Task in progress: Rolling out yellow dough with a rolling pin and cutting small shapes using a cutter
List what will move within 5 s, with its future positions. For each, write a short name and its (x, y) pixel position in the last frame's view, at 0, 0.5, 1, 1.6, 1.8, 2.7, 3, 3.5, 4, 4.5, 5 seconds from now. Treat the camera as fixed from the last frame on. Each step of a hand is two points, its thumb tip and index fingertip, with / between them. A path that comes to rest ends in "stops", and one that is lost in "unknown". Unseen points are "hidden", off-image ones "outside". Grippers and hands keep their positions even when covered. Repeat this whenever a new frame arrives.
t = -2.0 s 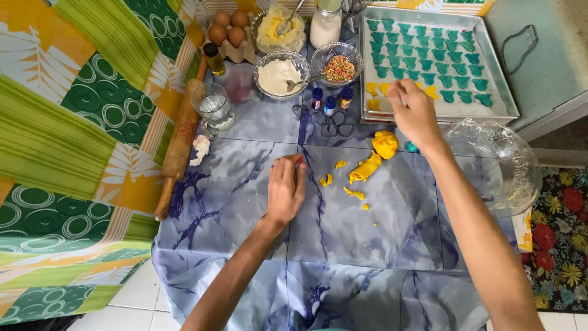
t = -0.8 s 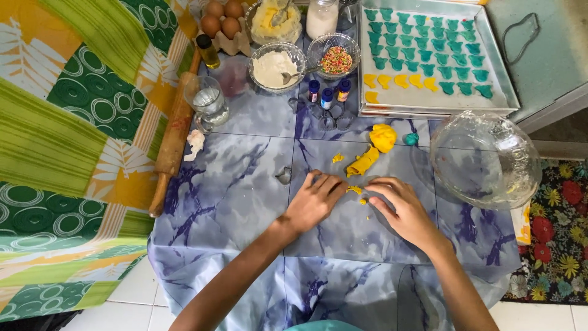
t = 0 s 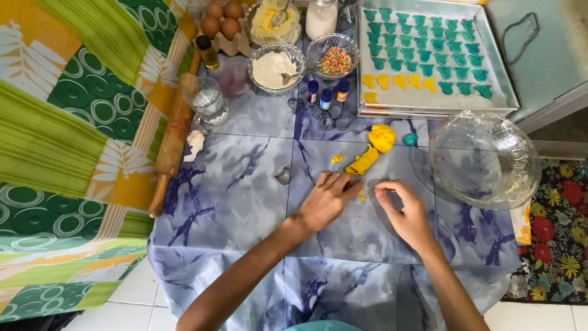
large lump of yellow dough: (382, 138) (382, 138) (382, 138) (382, 138) (382, 138) (382, 138) (382, 138) (382, 138) (382, 138) (371, 144) (353, 155)
smaller piece of yellow dough: (362, 162) (362, 162) (362, 162) (362, 162) (362, 162) (369, 162) (363, 163) (355, 163) (336, 156) (329, 158) (332, 166)
small yellow dough scrap: (337, 158) (337, 158) (337, 158) (342, 166) (336, 182) hidden hidden hidden hidden hidden hidden
tiny yellow dough crumb: (362, 198) (366, 202) (362, 210) hidden hidden hidden hidden hidden hidden hidden hidden
left hand: (354, 184)/(355, 189) (368, 198)/(362, 203) (361, 209)/(357, 211) (341, 164)/(345, 161) (335, 181)/(335, 182) (361, 166)/(366, 166) (363, 167)/(363, 155) (343, 148)/(349, 146) (334, 151)/(346, 150) (338, 150)/(347, 144) (349, 161)/(345, 160)
right hand: (375, 195)/(374, 189) (376, 194)/(374, 189) (375, 195)/(374, 190) (374, 195)/(373, 190) (373, 197)/(372, 192) (373, 196)/(371, 190) (361, 191)/(382, 161) (351, 170)/(359, 157) (368, 147)/(398, 123) (358, 154)/(381, 130) (350, 163)/(358, 145)

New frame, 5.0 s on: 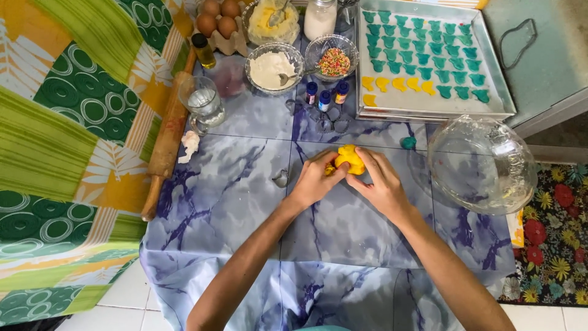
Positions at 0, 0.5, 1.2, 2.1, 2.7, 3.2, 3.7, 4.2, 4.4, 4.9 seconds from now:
large lump of yellow dough: (351, 159) (351, 162) (352, 168) (352, 168) (352, 173) (352, 170) (353, 167) (357, 166) (357, 167) (363, 171)
smaller piece of yellow dough: (330, 169) hidden hidden hidden (329, 190) (325, 189) (328, 187) (334, 184) stops
left hand: (346, 164)/(343, 163) (343, 163)/(342, 169) (352, 165)/(343, 174) (351, 164)/(344, 180) (348, 184)/(343, 191) (346, 157)/(346, 180) (345, 170)/(344, 180) (350, 168)/(346, 177) (351, 169)/(346, 178) (351, 173)/(349, 182)
right hand: (348, 167)/(357, 149) (350, 170)/(356, 153) (351, 178)/(354, 159) (350, 175)/(353, 156) (359, 178)/(361, 162) (356, 182)/(355, 161) (358, 176)/(357, 147) (348, 180)/(349, 153) (349, 182)/(349, 159) (351, 181)/(354, 162)

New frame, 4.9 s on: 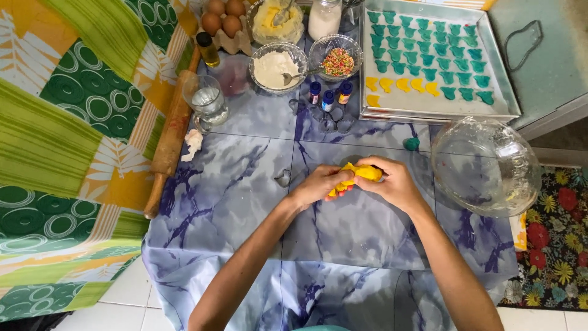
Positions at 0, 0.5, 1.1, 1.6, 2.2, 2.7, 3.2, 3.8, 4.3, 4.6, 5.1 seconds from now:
small metal cookie cutter: (283, 177) (283, 177) (283, 177) (283, 177) (283, 177) (283, 177) (283, 177) (283, 177) (283, 177) (283, 177) (286, 137)
large lump of yellow dough: (367, 172) (366, 172) (367, 168) (370, 173) (381, 153) (395, 158) stops
smaller piece of yellow dough: (339, 187) (337, 187) (332, 179) (334, 184) (322, 172) (317, 161) (325, 170) (383, 166) (382, 173) (388, 170) (387, 177)
left hand: (355, 174)/(352, 183) (351, 178)/(347, 188) (347, 161)/(348, 169) (351, 175)/(349, 180) (329, 141)/(323, 178) (311, 132)/(334, 151) (302, 134)/(342, 167) (309, 135)/(331, 134) (242, 120)/(248, 122) (297, 165)/(280, 159) (292, 147)/(290, 133)
right hand: (355, 181)/(357, 163) (354, 176)/(357, 163) (361, 177)/(358, 157) (353, 171)/(355, 168) (379, 151)/(379, 149) (384, 146)/(392, 132) (361, 170)/(366, 150) (389, 147)/(372, 155) (395, 142)/(376, 179) (394, 146)/(377, 165) (374, 158)/(385, 178)

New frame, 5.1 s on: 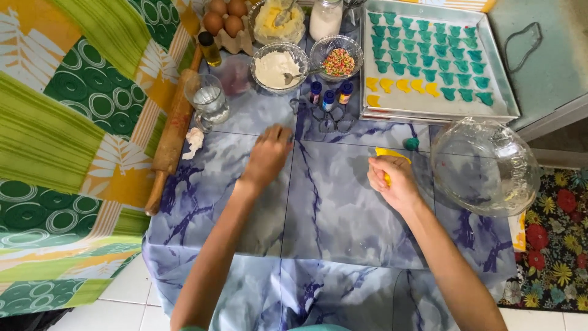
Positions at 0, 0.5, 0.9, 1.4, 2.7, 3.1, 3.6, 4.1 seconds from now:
small metal cookie cutter: (286, 136) (296, 117) stops
smaller piece of yellow dough: (386, 177) (381, 174) (385, 183) (370, 183) (381, 184) (375, 173) (380, 176) (373, 181)
left hand: (291, 146)/(289, 132) (302, 127)/(300, 110) (296, 125)/(295, 112) (292, 123)/(290, 111) (265, 118)/(272, 110) (269, 118)/(268, 116) (272, 119)/(270, 124) (269, 117)/(268, 122)
right hand: (373, 157)/(383, 177) (376, 160)/(368, 166) (372, 157)/(384, 183) (360, 167)/(360, 179) (365, 160)/(380, 184) (369, 158)/(362, 167) (368, 156)/(378, 173) (361, 165)/(358, 175)

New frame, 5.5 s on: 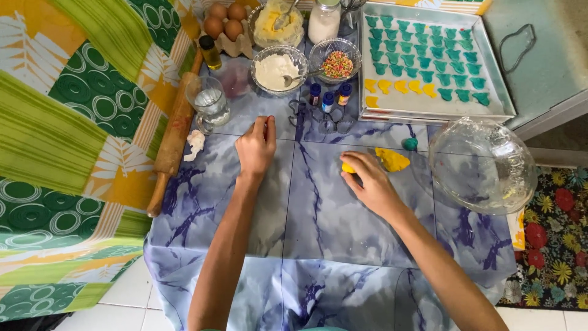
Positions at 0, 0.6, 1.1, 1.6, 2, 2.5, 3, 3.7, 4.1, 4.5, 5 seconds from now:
wooden rolling pin: (176, 126) (176, 126) (176, 126) (176, 126) (178, 123) (171, 113) (157, 76) (274, 130) (286, 136) (307, 170) (307, 179)
large lump of yellow dough: (392, 160) (392, 160) (392, 160) (392, 160) (392, 160) (392, 160) (392, 160) (388, 157) (370, 133) (375, 135) (375, 135)
smaller piece of yellow dough: (349, 167) (339, 188) (331, 195) (345, 202) stops
left hand: (269, 120)/(269, 125) (269, 119)/(269, 125) (269, 119)/(268, 124) (191, 133)/(188, 122) (193, 144)/(162, 139) (181, 140)/(158, 143) (168, 121)/(131, 107) (254, 162)/(237, 136) (262, 168)/(247, 140) (283, 182)/(288, 160) (289, 189)/(288, 175)
right hand: (343, 172)/(341, 156) (332, 191)/(338, 178) (321, 173)/(313, 147) (335, 173)/(333, 145) (342, 166)/(339, 145) (341, 166)/(339, 145) (376, 157)/(370, 141) (386, 162)/(388, 151) (366, 141)/(368, 127) (441, 191)/(410, 195) (378, 163)/(390, 185)

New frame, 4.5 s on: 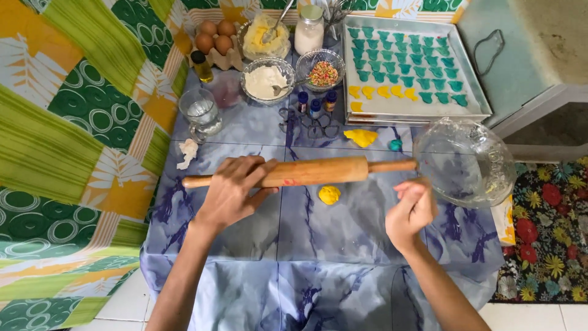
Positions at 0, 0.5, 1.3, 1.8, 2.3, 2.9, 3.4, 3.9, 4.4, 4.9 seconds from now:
wooden rolling pin: (296, 173) (298, 182) (301, 187) (302, 189) (301, 191) (302, 197) (303, 207) (303, 218) (305, 226) (306, 218)
smaller piece of yellow dough: (329, 194) (329, 194) (329, 194) (329, 194) (329, 194) (329, 194) (329, 194) (332, 197) (335, 206) (333, 198)
left hand: (274, 185)/(278, 164) (281, 193)/(279, 179) (269, 159)/(269, 161) (260, 173)/(265, 144) (264, 173)/(265, 147) (262, 177)/(263, 156) (264, 189)/(266, 170) (266, 205)/(269, 189) (263, 218)/(271, 198) (267, 201)/(270, 177)
right hand: (423, 186)/(396, 192) (364, 164)/(378, 185) (382, 157)/(381, 170) (386, 177)/(373, 165) (374, 160)/(379, 156) (372, 176)/(379, 151) (374, 188)/(378, 165) (374, 196)/(380, 172) (381, 210)/(385, 184) (377, 199)/(385, 169)

